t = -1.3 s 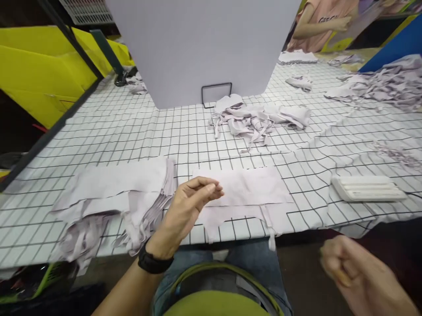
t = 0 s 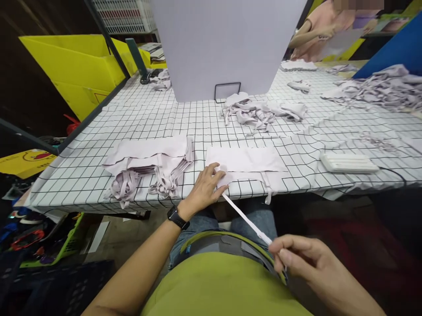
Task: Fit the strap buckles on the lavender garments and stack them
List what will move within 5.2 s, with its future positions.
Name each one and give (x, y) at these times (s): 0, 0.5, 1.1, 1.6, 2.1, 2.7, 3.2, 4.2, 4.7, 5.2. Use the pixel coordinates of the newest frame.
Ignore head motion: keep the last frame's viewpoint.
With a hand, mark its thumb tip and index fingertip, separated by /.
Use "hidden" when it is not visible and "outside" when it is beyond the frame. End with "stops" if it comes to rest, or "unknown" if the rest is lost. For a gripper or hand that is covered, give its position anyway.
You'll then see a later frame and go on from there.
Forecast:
lavender strapped garment: (245, 167) (247, 162) (248, 157) (248, 159) (246, 157) (245, 157) (245, 156) (244, 155) (243, 153) (247, 164)
left hand: (227, 187)/(226, 177) (245, 201)/(249, 197) (232, 188)/(232, 191) (230, 171)/(230, 172) (230, 166)/(231, 170) (228, 169)/(228, 175) (230, 169)/(227, 177) (227, 168)/(226, 176) (218, 166)/(224, 166) (212, 150)/(213, 148)
right hand: (273, 244)/(263, 246) (246, 195)/(238, 201) (232, 188)/(231, 200) (237, 169)/(236, 185) (231, 165)/(239, 181) (230, 164)/(239, 179) (230, 169)/(239, 178) (231, 163)/(237, 177) (266, 157)/(270, 170) (270, 150)/(275, 151)

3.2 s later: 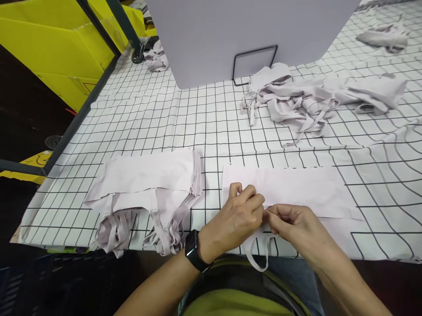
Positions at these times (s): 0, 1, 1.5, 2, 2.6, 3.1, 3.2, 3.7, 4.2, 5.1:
lavender strapped garment: (289, 197) (287, 196) (290, 205) (290, 202) (316, 223) hidden hidden hidden (128, 189) (129, 193)
lavender strapped garment: (300, 111) (300, 111) (300, 111) (300, 111) (300, 111) (300, 111) (300, 111) (300, 111) (300, 111) (292, 180)
left hand: (258, 208)/(253, 219) (254, 208)/(252, 220) (240, 209)/(249, 207) (229, 168)/(230, 165) (216, 162)/(222, 155) (121, 99)/(147, 66) unknown
right hand: (259, 214)/(275, 232) (263, 205)/(270, 227) (328, 201)/(330, 218) (325, 172)/(335, 174) (394, 176)/(404, 168) unknown

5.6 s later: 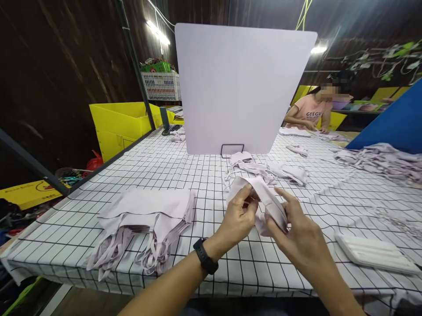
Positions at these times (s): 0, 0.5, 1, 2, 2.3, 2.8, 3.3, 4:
lavender strapped garment: (262, 200) (256, 220) (252, 198) (241, 218) (221, 224) (263, 208) (218, 221) (252, 207)
left hand: (259, 202)/(267, 193) (235, 197)/(235, 214) (253, 169)/(247, 184) (277, 202)/(241, 196) (269, 205)/(245, 184) (232, 198)/(204, 200) (281, 221)/(243, 216) (199, 174)/(194, 173)
right hand: (265, 213)/(268, 194) (275, 204)/(259, 213) (287, 177)/(275, 183) (278, 200)/(271, 205) (248, 209)/(241, 217) (332, 177)/(324, 188) (248, 211)/(243, 213) (302, 220)/(304, 221)

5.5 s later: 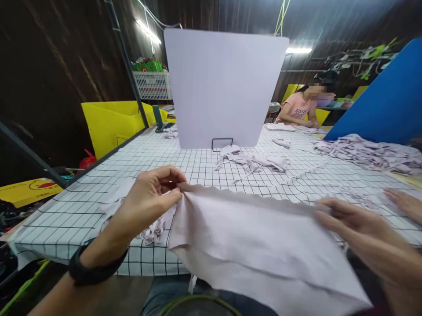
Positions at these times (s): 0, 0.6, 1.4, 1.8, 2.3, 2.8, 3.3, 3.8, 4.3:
lavender strapped garment: (260, 246) (236, 211) (224, 210) (221, 207) (224, 207) (231, 204) stops
left hand: (185, 189)/(189, 186) (219, 199)/(226, 194) (269, 232)/(271, 217) (269, 231)/(271, 216) (260, 216)/(266, 209) (252, 226)/(255, 225) (251, 225)/(250, 229) (243, 214)/(244, 218) (246, 212)/(244, 220)
right hand: (296, 207)/(295, 210) (258, 200)/(255, 196) (263, 246)/(261, 263) outside (311, 308)/(293, 292) (258, 228)/(255, 234) (253, 224)/(253, 238) (252, 211)/(252, 225) (249, 207)/(251, 220)

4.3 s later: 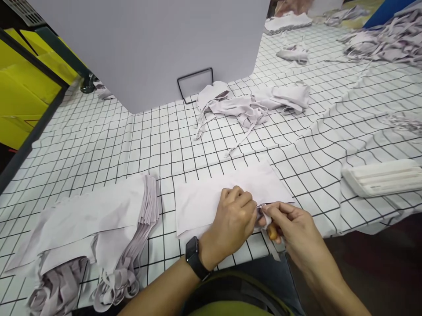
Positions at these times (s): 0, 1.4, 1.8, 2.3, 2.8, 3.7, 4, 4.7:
lavender strapped garment: (228, 195) (236, 203) (235, 212) (233, 216) (233, 220) (230, 231) (229, 222) (229, 217)
left hand: (254, 207)/(254, 217) (242, 216)/(248, 211) (208, 240)/(211, 231) (210, 244)/(213, 233) (220, 256)/(215, 234) (219, 259)/(215, 234) (214, 248)/(213, 233) (224, 263)/(228, 271)
right hand: (261, 203)/(265, 221) (280, 241)/(282, 236) (209, 276)/(210, 267) outside (207, 297)/(215, 286) outside outside/(258, 302) (232, 270)/(230, 261)

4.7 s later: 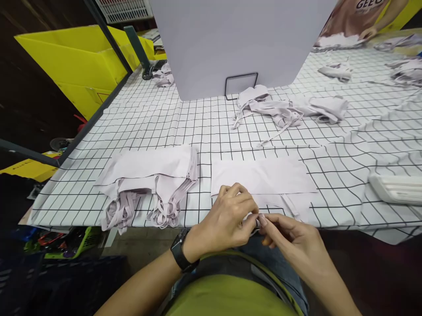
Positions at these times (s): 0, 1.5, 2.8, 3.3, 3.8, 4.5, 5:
lavender strapped garment: (262, 184) (263, 176) (262, 181) (274, 188) (118, 222) (147, 171) (136, 169)
left hand: (254, 214)/(257, 220) (242, 188)/(241, 196) (219, 169)/(222, 162) (212, 170)/(215, 170) (15, 194)/(8, 182) (103, 157)/(108, 147) (199, 154)/(206, 147)
right hand: (260, 220)/(254, 221) (246, 183)/(252, 198) (291, 159)/(300, 165) unknown

